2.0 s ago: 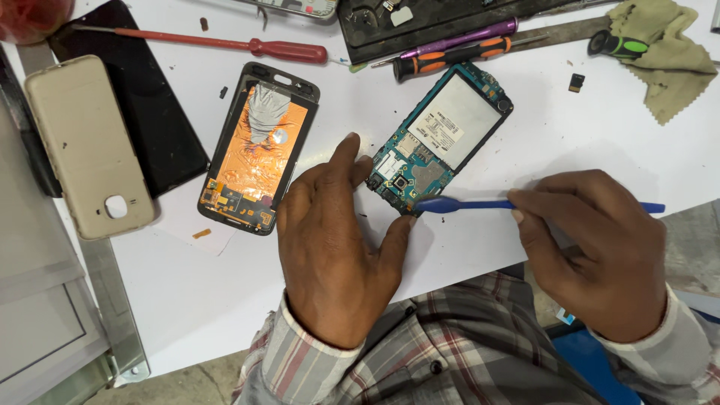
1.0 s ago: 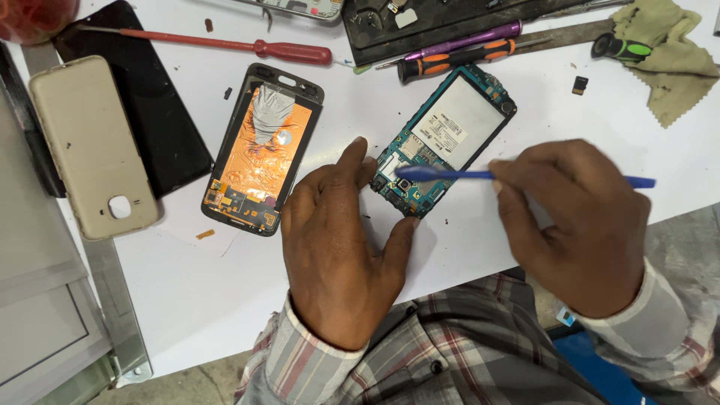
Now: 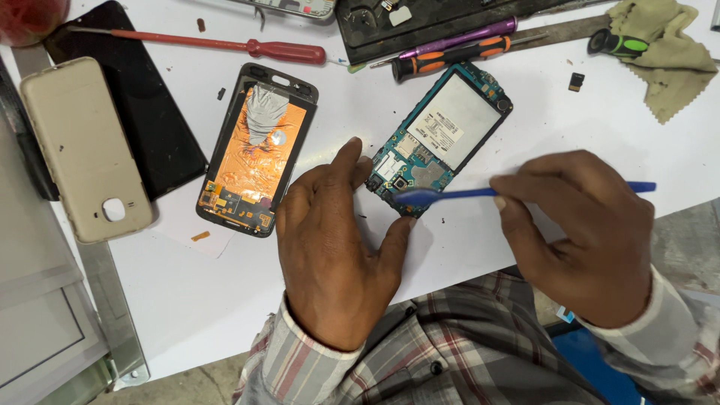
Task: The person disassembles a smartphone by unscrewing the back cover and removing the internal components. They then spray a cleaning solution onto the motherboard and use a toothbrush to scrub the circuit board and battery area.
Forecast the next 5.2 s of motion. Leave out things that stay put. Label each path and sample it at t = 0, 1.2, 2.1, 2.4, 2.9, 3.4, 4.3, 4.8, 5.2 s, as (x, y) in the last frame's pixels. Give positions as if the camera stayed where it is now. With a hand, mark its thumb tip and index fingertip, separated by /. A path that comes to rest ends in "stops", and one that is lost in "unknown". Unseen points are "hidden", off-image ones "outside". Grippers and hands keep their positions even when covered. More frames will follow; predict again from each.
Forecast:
blue toothbrush: (515, 191) (544, 192) (542, 178) (519, 154) (514, 155) (555, 180) (538, 158) (524, 124) (567, 132)
right hand: (504, 197)/(499, 176) (540, 202)/(540, 183) (537, 185)/(537, 168) (512, 161)/(508, 144) (506, 164)/(501, 143) (548, 187)/(547, 166) (534, 167)/(531, 150) (513, 134)/(514, 107) (550, 136)/(552, 114)

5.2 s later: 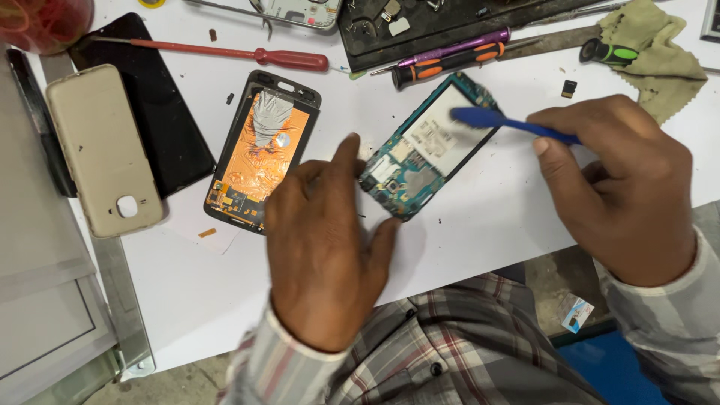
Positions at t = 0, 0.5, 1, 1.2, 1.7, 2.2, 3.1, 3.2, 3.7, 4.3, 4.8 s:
blue toothbrush: (557, 135) (552, 128) (520, 189) (504, 208) (476, 226) (454, 174) (455, 181) (448, 170) (476, 229) (463, 206) (475, 235)
opened phone with green motherboard: (431, 146) (416, 180) (404, 199) (400, 206) (397, 204) stops
left hand: (391, 227)/(350, 135) (372, 224)/(371, 123) (385, 207)/(351, 117) (379, 204)/(369, 107) (382, 201)/(357, 103) (382, 200)/(355, 105) stops
right hand: (541, 139)/(543, 118) (535, 135)/(553, 109) (505, 196)/(501, 152) (500, 225)/(491, 182) (483, 254)/(465, 215) (457, 198)/(439, 161) (459, 206)/(442, 170) (451, 195)/(435, 160) (482, 257)/(464, 216) (468, 234)/(452, 196) (482, 264)/(465, 225)

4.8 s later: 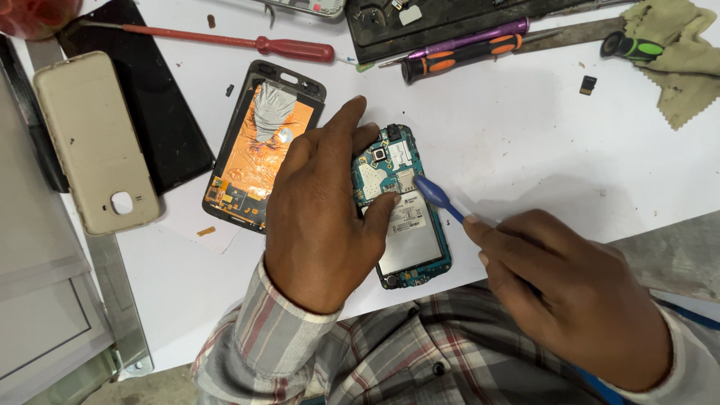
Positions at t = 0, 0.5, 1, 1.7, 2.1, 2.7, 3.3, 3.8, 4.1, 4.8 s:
blue toothbrush: (484, 237) (463, 186) (467, 188) (473, 203) (486, 249) (507, 300) (551, 171) (566, 139) (555, 119) (501, 167)
opened phone with green motherboard: (402, 206) (402, 207) (401, 206) (401, 207) (402, 207) (405, 200) (417, 177) (423, 148) stops
orange and black screwdriver: (472, 53) (472, 53) (472, 53) (472, 53) (472, 53) (472, 53) (473, 54) (478, 86) stops
purple screwdriver: (461, 42) (461, 42) (461, 42) (461, 42) (461, 42) (461, 42) (461, 42) (473, 58) stops
left hand: (390, 200)/(358, 100) (390, 201)/(356, 101) (389, 201)/(357, 101) (389, 200)/(356, 101) (390, 200)/(352, 100) (387, 190)/(362, 79) (401, 177)/(398, 72) (401, 145)/(405, 47) (391, 167)/(393, 101) (398, 167)/(404, 100)
right hand: (491, 268)/(474, 227) (465, 210)/(448, 173) (471, 214)/(455, 176) (477, 229)/(461, 187) (491, 281)/(477, 238) (520, 327)/(499, 281) (558, 189)/(543, 171) (572, 151)/(556, 133) (573, 133)/(546, 118) (504, 185)/(472, 176)

